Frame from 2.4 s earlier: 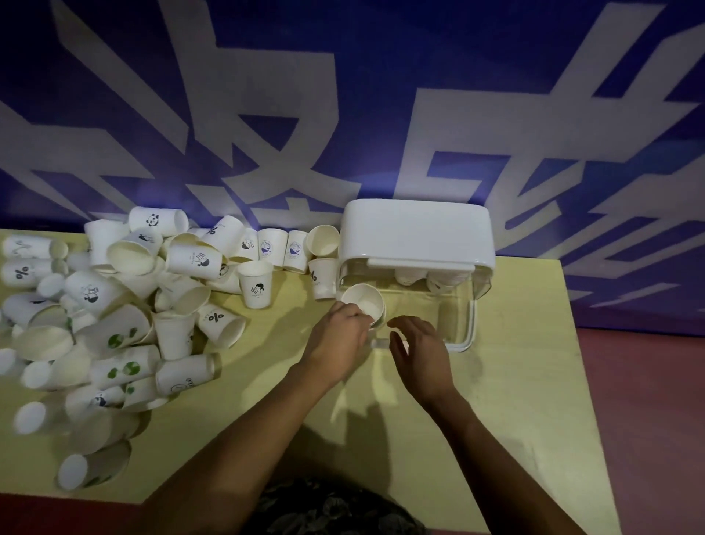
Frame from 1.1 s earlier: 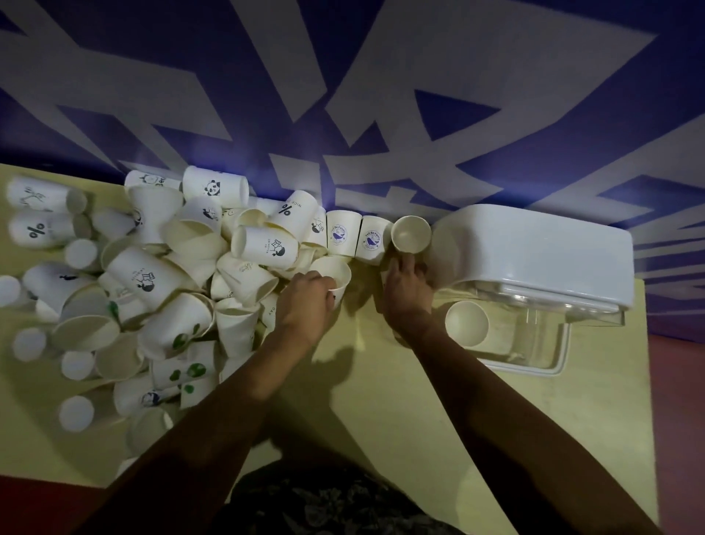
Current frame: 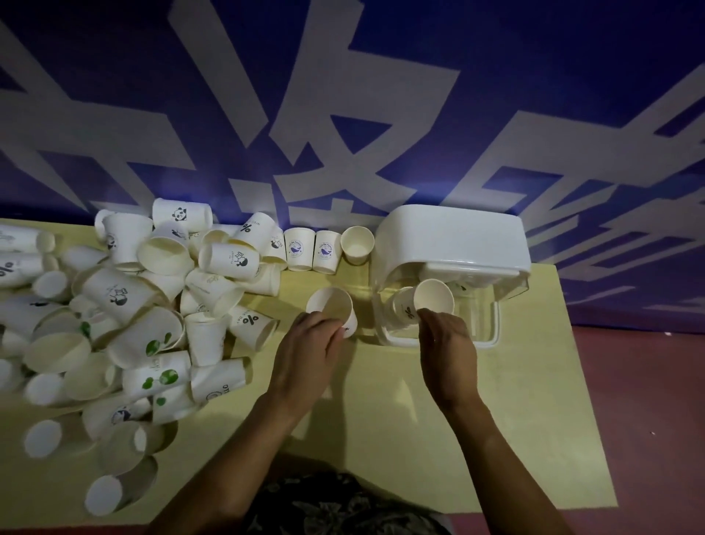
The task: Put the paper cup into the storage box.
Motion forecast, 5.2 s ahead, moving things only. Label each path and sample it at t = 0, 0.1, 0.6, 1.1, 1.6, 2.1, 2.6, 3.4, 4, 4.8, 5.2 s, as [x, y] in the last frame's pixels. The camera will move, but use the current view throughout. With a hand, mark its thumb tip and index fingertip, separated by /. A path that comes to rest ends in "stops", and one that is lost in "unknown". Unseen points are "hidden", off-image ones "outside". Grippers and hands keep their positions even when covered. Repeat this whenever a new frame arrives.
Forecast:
white paper cup with dark print: [333, 310] [338, 307] [406, 295] [412, 302] [415, 307] [415, 302] [415, 302] [415, 302] [415, 302] hidden hidden
white paper cup: [357, 244] [357, 244] [357, 244] [357, 244] [357, 244] [357, 244] [357, 246] [355, 318] [414, 327] [436, 303] [453, 301]
paper cup with percent sign: [252, 328] [252, 328] [252, 328] [252, 328] [252, 328] [252, 328] [260, 318] [333, 350] [343, 365] [370, 302] [411, 294]
left hand: [339, 328]/[343, 326] [345, 327]/[347, 325] [412, 321]/[413, 309] [417, 330]/[420, 319] [413, 328]/[412, 321] [257, 336]/[250, 310] [255, 326]/[248, 308] [320, 363]/[327, 322] [339, 376]/[342, 343] [378, 322]/[382, 318] [425, 323]/[429, 311]
right hand: [424, 328]/[418, 316] [419, 328]/[412, 318] [427, 318]/[419, 306] [433, 338]/[431, 300] [423, 340]/[425, 322] [349, 325]/[345, 313] [345, 275]/[343, 254] [360, 341]/[355, 332] [414, 351]/[413, 333] [428, 329]/[418, 325] [427, 332]/[416, 321]

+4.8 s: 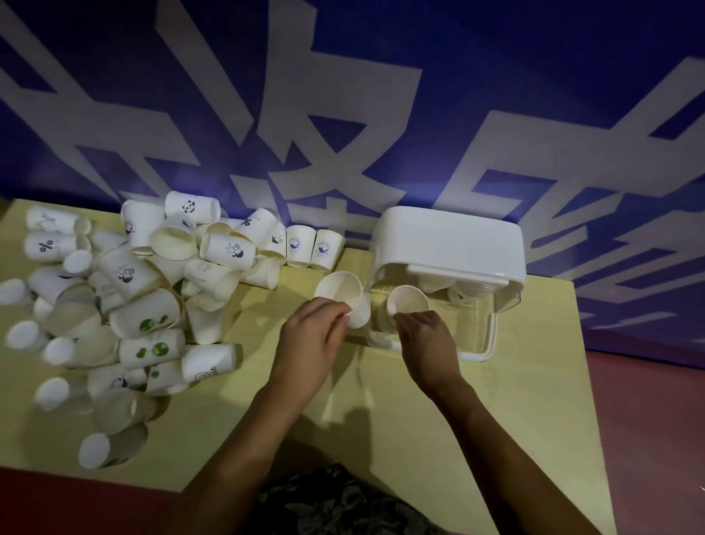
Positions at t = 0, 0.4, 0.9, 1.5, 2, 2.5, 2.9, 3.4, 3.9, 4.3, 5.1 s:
white paper cup: [407, 303] [421, 302] hidden hidden hidden hidden hidden hidden hidden hidden hidden
paper cup with percent sign: [344, 298] [389, 293] [401, 308] [400, 299] hidden hidden hidden hidden hidden hidden hidden
paper cup with green leaves: [152, 349] [152, 349] [152, 349] [152, 349] [152, 349] [152, 349] [152, 349] [182, 350] [251, 339] [362, 311] [430, 324]
white paper cup with line drawing: [208, 362] [208, 362] [208, 362] [208, 362] [208, 362] [208, 362] [208, 362] [221, 376] [309, 352] [412, 329] [475, 332]
left hand: [342, 317]/[347, 312] [390, 322]/[395, 310] [400, 333]/[407, 327] [392, 311]/[385, 300] [397, 284]/[399, 283] [268, 337]/[265, 324] [156, 355]/[124, 346] [169, 356]/[171, 361] [246, 355]/[246, 357] [361, 329]/[364, 331] [429, 349]/[439, 337]
right hand: [406, 331]/[397, 327] [407, 335]/[396, 323] [411, 340]/[422, 300] [394, 325]/[409, 302] [390, 292]/[395, 284] [352, 346]/[348, 339] [250, 361]/[243, 346] [215, 385]/[205, 354] [306, 366]/[307, 370] [414, 350]/[411, 341] [481, 353]/[467, 345]

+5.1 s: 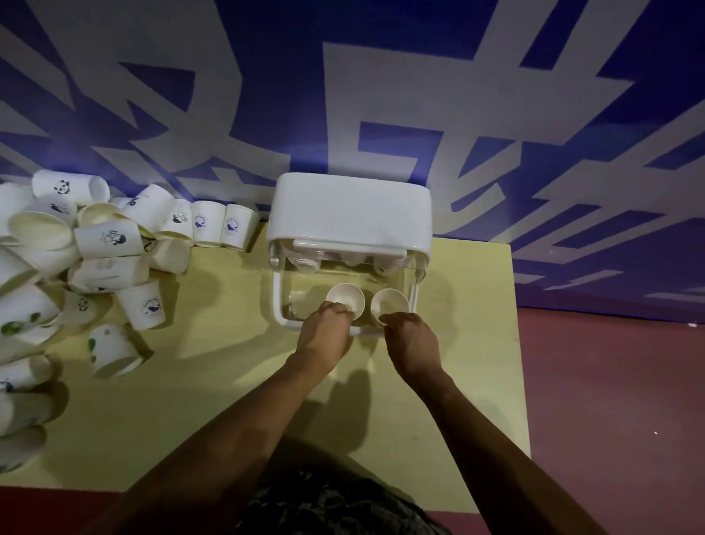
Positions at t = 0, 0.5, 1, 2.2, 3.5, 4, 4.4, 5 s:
white paper cup with line drawing: [390, 307] [376, 311] [376, 311] [376, 311] [376, 311] hidden hidden hidden
paper cup with green leaves: [24, 312] [24, 312] [29, 305] [93, 344] [296, 281] [349, 297] [347, 302] [337, 306]
paper cup with blue logo: [142, 304] [142, 304] [142, 304] [131, 344] [379, 299] [399, 303] [387, 307] [377, 311]
left hand: [339, 328]/[353, 314] [210, 322]/[209, 306] [20, 338]/outside [96, 360]/[106, 349] [289, 309]/[294, 309] [345, 323]/[352, 319] [348, 320]/[355, 313] [118, 363]/[127, 348]
right hand: [392, 329]/[380, 321] [275, 335]/[272, 326] [144, 336]/[141, 311] [130, 350]/[148, 318] [371, 323]/[368, 319] [401, 328]/[394, 330] [386, 333]/[382, 327] [175, 369]/[178, 363]

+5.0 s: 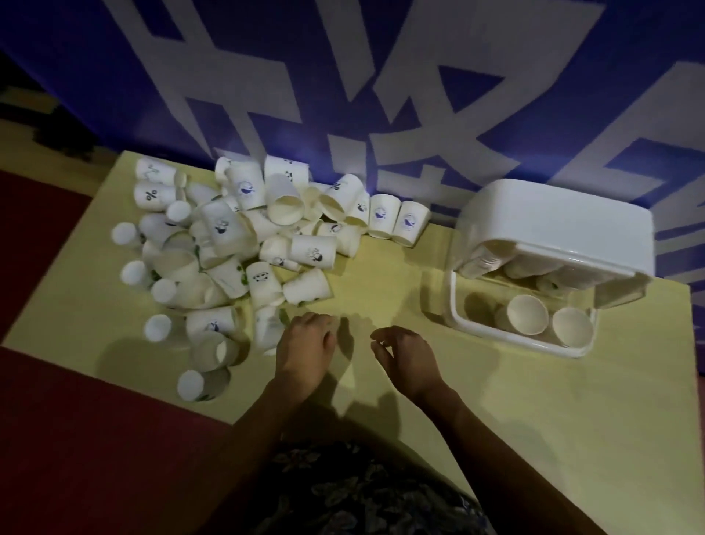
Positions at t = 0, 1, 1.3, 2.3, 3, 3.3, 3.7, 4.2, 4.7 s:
paper cup with green print: [270, 328] [323, 316] [389, 305] [604, 321] [570, 325] stops
white paper cup: [213, 351] [262, 312] [331, 289] [539, 302] [523, 312] stops
paper cup with panda print: [263, 283] [263, 283] [263, 283] [263, 283] [263, 283] [263, 283] [263, 283] [270, 289] [315, 277]
paper cup with green print: [306, 288] [306, 288] [306, 288] [306, 288] [306, 288] [306, 288] [306, 288] [308, 289] [372, 311]
left hand: [328, 327]/[331, 315] [259, 317]/[261, 317] [334, 297]/[336, 301] [548, 325]/[556, 318] [511, 313]/[511, 306] [359, 313]/[354, 301] [268, 289]/[273, 300] [255, 291]/[255, 294] [312, 288]/[313, 290]
right hand: [374, 342]/[371, 338] [316, 331]/[313, 326] [374, 327]/[371, 323] [600, 350]/[591, 345] [546, 335]/[538, 326] [425, 336]/[418, 330] [334, 316]/[332, 310] [316, 294]/[316, 292] [379, 313]/[376, 317]

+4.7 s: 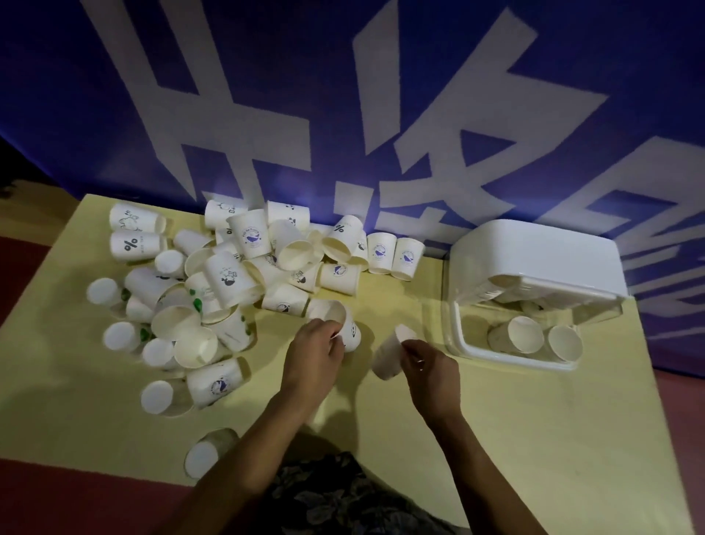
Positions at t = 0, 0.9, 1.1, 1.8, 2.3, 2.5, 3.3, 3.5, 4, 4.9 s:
paper cup with panda print: [334, 323] [536, 321] [539, 322] [524, 330] stops
paper cup with green print: [393, 351] [592, 337] [601, 335] [563, 340] stops
paper cup with green leaves: [207, 456] [207, 456] [207, 456] [207, 456] [207, 456] [207, 456] [250, 395] [290, 383] [438, 396] [464, 420]
paper cup with dark cartoon print: [323, 294] [323, 294] [323, 294] [323, 294] [323, 294] [323, 294] [288, 350] [330, 332] [450, 325] [487, 396]
left hand: [337, 336]/[338, 338] [555, 347]/[558, 340] [558, 351]/[563, 341] [537, 349]/[534, 339] [364, 395]/[362, 383] [273, 425]/[263, 411] [231, 390]/[233, 381] [289, 379]/[282, 349] [421, 355]/[420, 362] [458, 419]/[444, 379]
right hand: [405, 354]/[402, 358] [598, 366]/[594, 357] [611, 364]/[607, 360] [567, 364]/[560, 353] [405, 400]/[399, 393] [337, 412]/[334, 419] [274, 380]/[274, 374] [318, 362]/[313, 356] [462, 351]/[457, 354] [516, 401]/[519, 416]

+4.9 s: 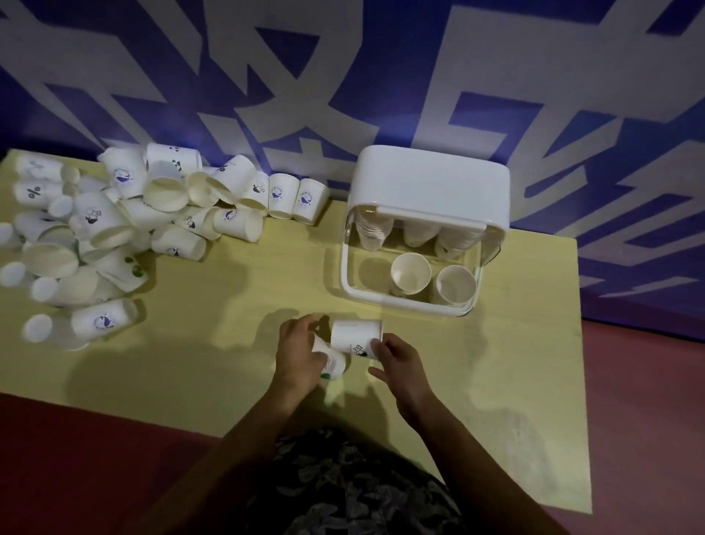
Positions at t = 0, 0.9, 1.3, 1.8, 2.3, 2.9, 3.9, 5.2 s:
paper cup with green leaves: [327, 360] [413, 253] [411, 271] [409, 274] [409, 274] [409, 274] [409, 274] hidden
paper cup with dark cartoon print: [357, 338] [480, 275] [464, 280] [456, 285] [456, 285] [456, 285] [456, 285] hidden
paper cup with blue whale logo: [102, 320] [102, 320] [102, 320] [102, 320] [102, 320] [103, 323] [245, 297] [457, 281]
white paper cup with dark logo: [45, 329] [45, 329] [45, 329] [45, 329] [45, 329] [69, 332] [179, 283] [416, 269]
left hand: [320, 358]/[315, 320] [408, 281]/[424, 271] [410, 289]/[419, 290] [347, 285]/[353, 277] [124, 311]/[126, 299] [60, 321]/[69, 328] [170, 283]/[181, 285] [416, 280]/[423, 274]
right hand: [374, 341]/[372, 355] [470, 303]/[465, 308] [463, 307]/[455, 309] [378, 298]/[376, 293] [191, 314]/[190, 309] [98, 334]/[82, 305] [235, 304]/[231, 317] [447, 306]/[444, 300]

